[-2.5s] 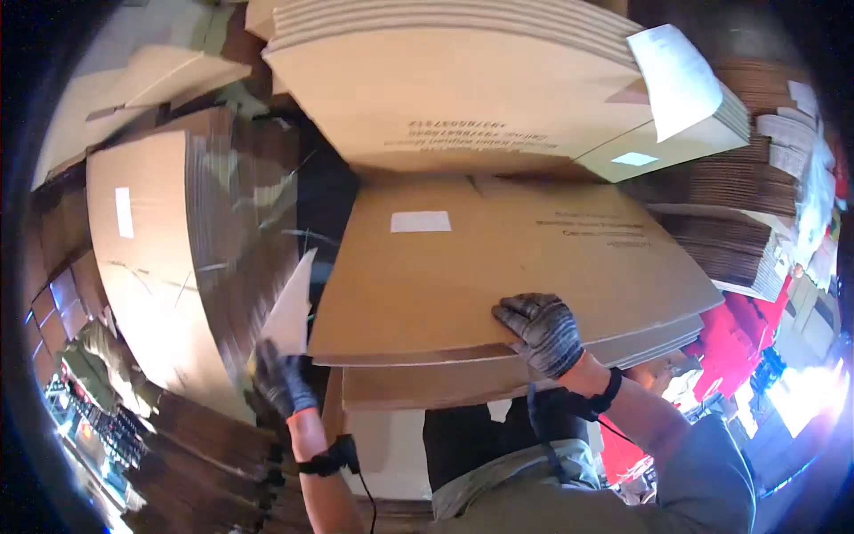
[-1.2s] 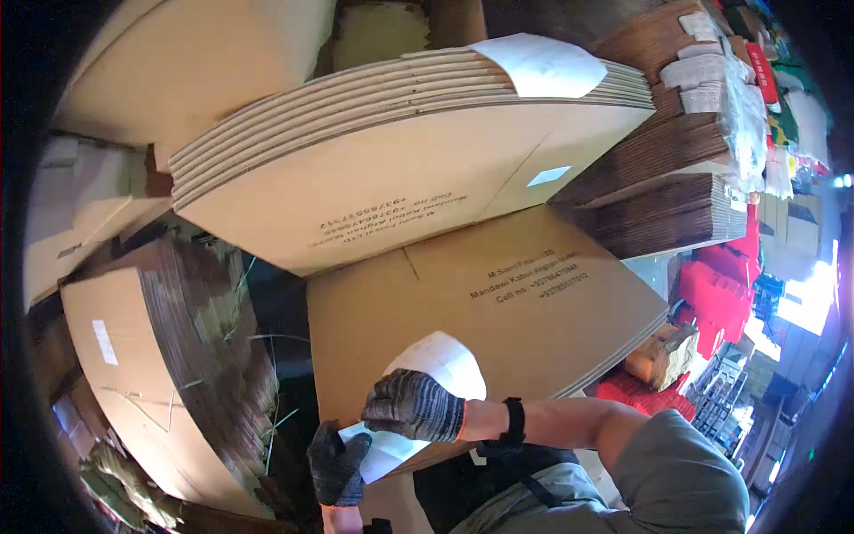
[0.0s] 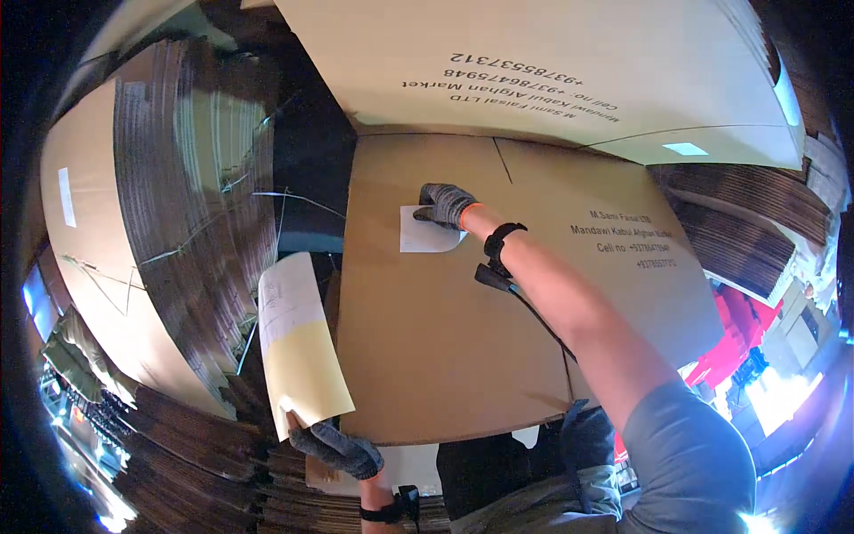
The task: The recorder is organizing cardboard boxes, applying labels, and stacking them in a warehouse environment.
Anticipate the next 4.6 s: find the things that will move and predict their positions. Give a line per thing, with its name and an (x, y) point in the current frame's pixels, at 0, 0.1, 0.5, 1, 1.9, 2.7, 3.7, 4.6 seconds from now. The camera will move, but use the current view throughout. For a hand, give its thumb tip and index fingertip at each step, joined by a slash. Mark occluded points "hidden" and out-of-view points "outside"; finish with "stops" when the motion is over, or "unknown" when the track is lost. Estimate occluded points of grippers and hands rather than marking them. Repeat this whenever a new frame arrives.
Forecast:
yellow label backing sheet: (302, 344) (301, 348) (297, 348) (296, 347) (275, 361) (453, 409) (495, 426) (471, 423)
flattened printed cardboard box: (514, 287) (514, 287) (514, 287) (514, 287) (517, 228) (561, 55) stops
white adhesive label: (428, 230) (429, 228) (432, 230) (426, 235) (434, 198) hidden hidden hidden
white adhesive label: hidden hidden hidden hidden hidden (490, 444) (455, 362) (392, 362)
left hand: (334, 430)/(295, 417) (324, 432)/(292, 416) (312, 427)/(292, 411) (311, 422)/(287, 408) (250, 413)/(250, 407) (379, 453)/(365, 379) (479, 403)/(451, 371) (413, 368)/(397, 345)
right hand: (416, 217)/(424, 203) (416, 217)/(424, 202) (442, 218)/(461, 189) (399, 242)/(418, 212) (589, 330)/(602, 290) (510, 299)/(483, 263) (490, 361)/(483, 348) (468, 427)/(461, 383)

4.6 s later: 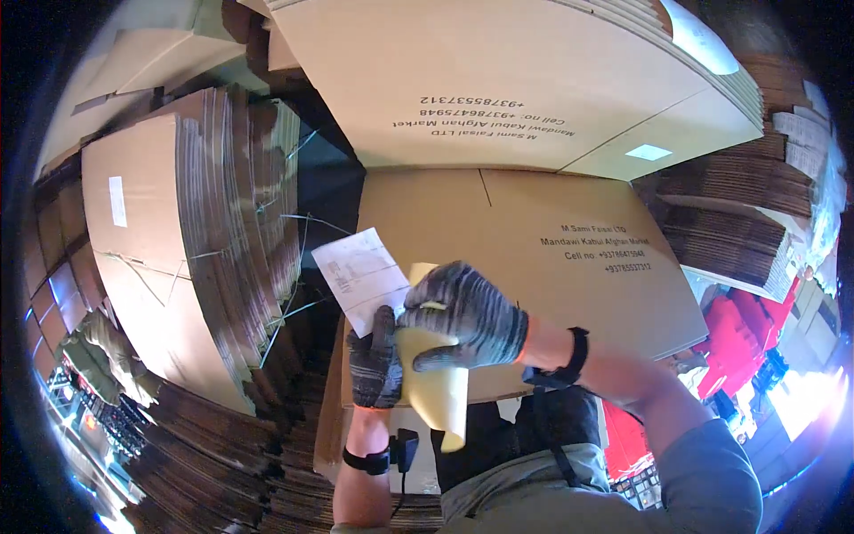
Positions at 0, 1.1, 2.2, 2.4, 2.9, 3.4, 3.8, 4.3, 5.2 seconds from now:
yellow label backing sheet: (435, 367) (432, 391) (420, 383) (387, 375) (331, 390) (387, 403) (403, 402) (423, 399) (408, 391)
flattened printed cardboard box: (510, 267) (510, 267) (510, 267) (512, 266) (524, 275) (549, 162) (500, 100) stops
white adhesive label: (362, 278) (427, 240) (432, 239) (432, 239) (431, 233) hidden hidden hidden hidden
white adhesive label: hidden (464, 364) (451, 349) (422, 352) (339, 356) (420, 374) (438, 354) (462, 368) (440, 233)
left hand: (396, 330)/(385, 313) (412, 411)/(404, 397) (402, 405)/(397, 385) (370, 399)/(360, 372) (307, 434)/(288, 403) (366, 452)/(339, 404) (369, 430)/(364, 390) (365, 395)/(381, 372) (384, 419)/(380, 412)
right hand: (424, 356)/(415, 316) (439, 240)/(458, 236) (531, 298)/(548, 267) (506, 400)/(506, 350) (514, 380)/(519, 356) (516, 305)/(528, 252) (455, 359)/(432, 267) (478, 336)/(465, 312) (449, 229)/(469, 216)

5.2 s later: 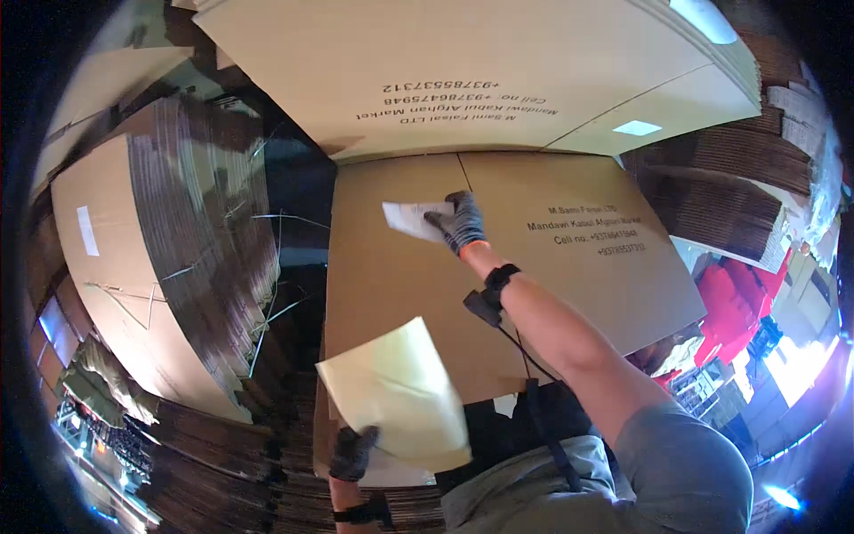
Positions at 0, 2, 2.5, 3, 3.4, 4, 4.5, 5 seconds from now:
yellow label backing sheet: (398, 394) (380, 330) (620, 351) (712, 205) outside hidden hidden hidden
white paper sheet: (703, 19) (703, 19) (703, 19) (703, 19) (703, 19) (590, 3) (768, 104) (751, 243)
flattened printed cardboard box: (494, 267) (580, 216) (632, 177) (529, 87) stops
white adhesive label: (418, 220) (440, 253) hidden hidden hidden hidden hidden hidden
left hand: (375, 426)/(371, 417) (352, 348)/(343, 331) (521, 407)/(539, 342) (618, 308)/(614, 294) (506, 400)/(518, 380) (521, 425)/(514, 406) (687, 363)/(677, 321) unknown
right hand: (426, 216)/(447, 200) (580, 325)/(599, 297) (641, 441)/(619, 314) (714, 256)/(693, 224) (699, 9)/outside outside (795, 166)/(792, 157) (771, 285)/(766, 283)

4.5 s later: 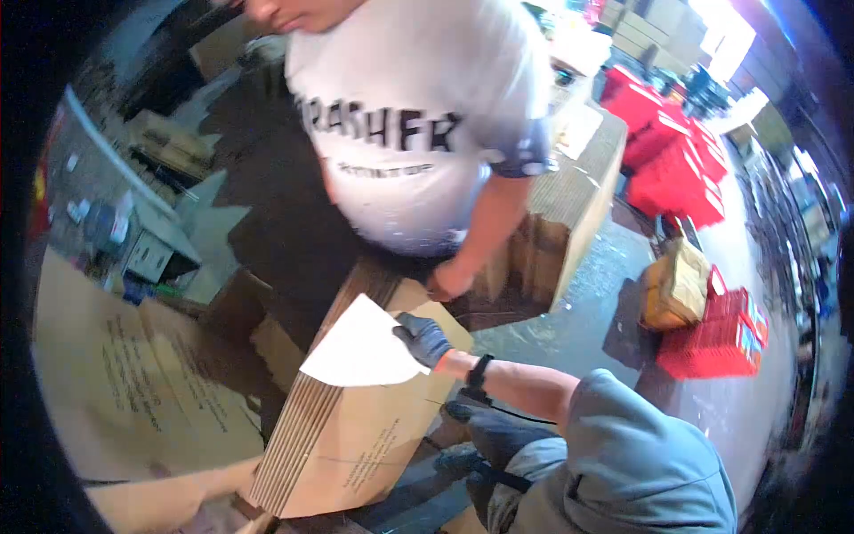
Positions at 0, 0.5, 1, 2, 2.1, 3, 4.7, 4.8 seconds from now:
white paper sheet: (362, 347) (548, 257) (508, 161) hidden hidden hidden hidden hidden
bundle of flattened cardboard boxes: (304, 394) (304, 394) (304, 394) (311, 387) (312, 391) (356, 443) (406, 445) (407, 446)
bundle of flattened cardboard boxes: hidden hidden hidden (343, 406) (344, 411) (384, 464) (438, 454) (438, 454)
left hand: (414, 507)/(410, 495) (453, 233)/(435, 231) (431, 469)/(427, 475) (345, 413)/(312, 404) (345, 409)/(311, 399) (391, 435)/(380, 428) (437, 465)/(417, 460) (434, 465)/(414, 460)
right hand: (397, 332)/(397, 321) (591, 235)/(592, 236) (557, 164)/(552, 167) (367, 363)/(343, 334) (337, 373)/(314, 346) (376, 412)/(352, 404) (412, 447)/(408, 445) (412, 448)/(408, 445)

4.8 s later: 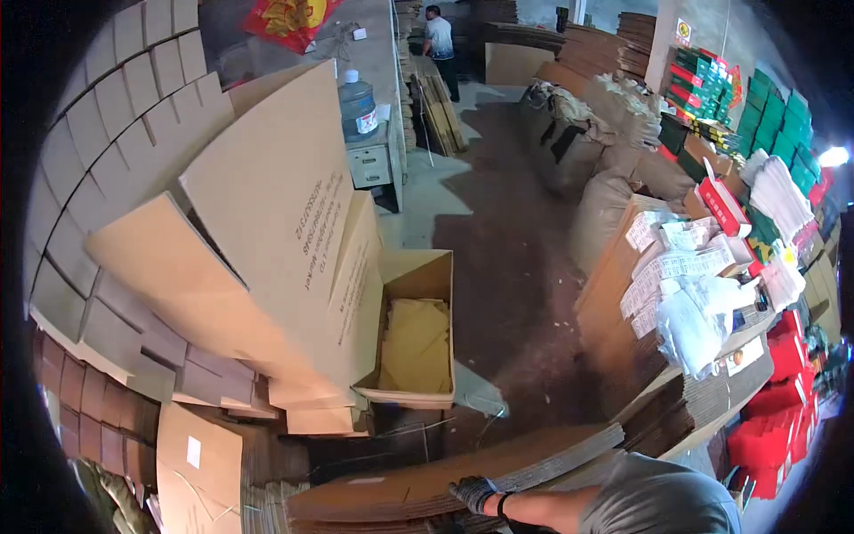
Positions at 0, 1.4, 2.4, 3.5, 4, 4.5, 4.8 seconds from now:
bundle of flattened cardboard boxes: (447, 487) outside outside (200, 513) (207, 513) (198, 501) (198, 501)
bundle of flattened cardboard boxes: (467, 518) (467, 518) (467, 518) (467, 518) (467, 518) (467, 518) (449, 504)
left hand: (462, 518)/(450, 503) outside unknown
right hand: (457, 493)/(453, 488) outside outside/(144, 528) (246, 478)/(244, 455) (261, 465)/(260, 469) (281, 507)/(279, 487) outside/(403, 501)

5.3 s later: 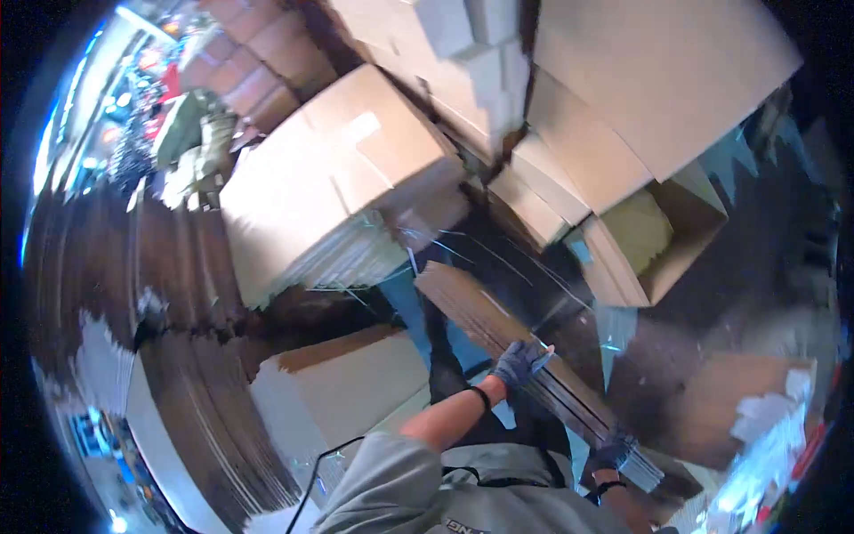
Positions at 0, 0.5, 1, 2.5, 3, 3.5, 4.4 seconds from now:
bundle of flattened cardboard boxes: (540, 374) (523, 341) (336, 282) (325, 216) (278, 156) (262, 252) (262, 252)
small box cutter: hidden hidden hidden hidden hidden (344, 513) (329, 495)
left hand: (536, 366)/(551, 351) (486, 349)/(496, 333) (226, 331)/(216, 298) (305, 343)/(315, 324) (290, 276)/(290, 269) (375, 321)/(378, 321) (589, 416)/(594, 413)
right hand: (597, 442)/(615, 426) (625, 410)/(640, 379) (398, 267)/(381, 221) (441, 214)/(463, 205) (463, 170)/(462, 164) (434, 234)/(427, 224) (341, 492)/(338, 492)

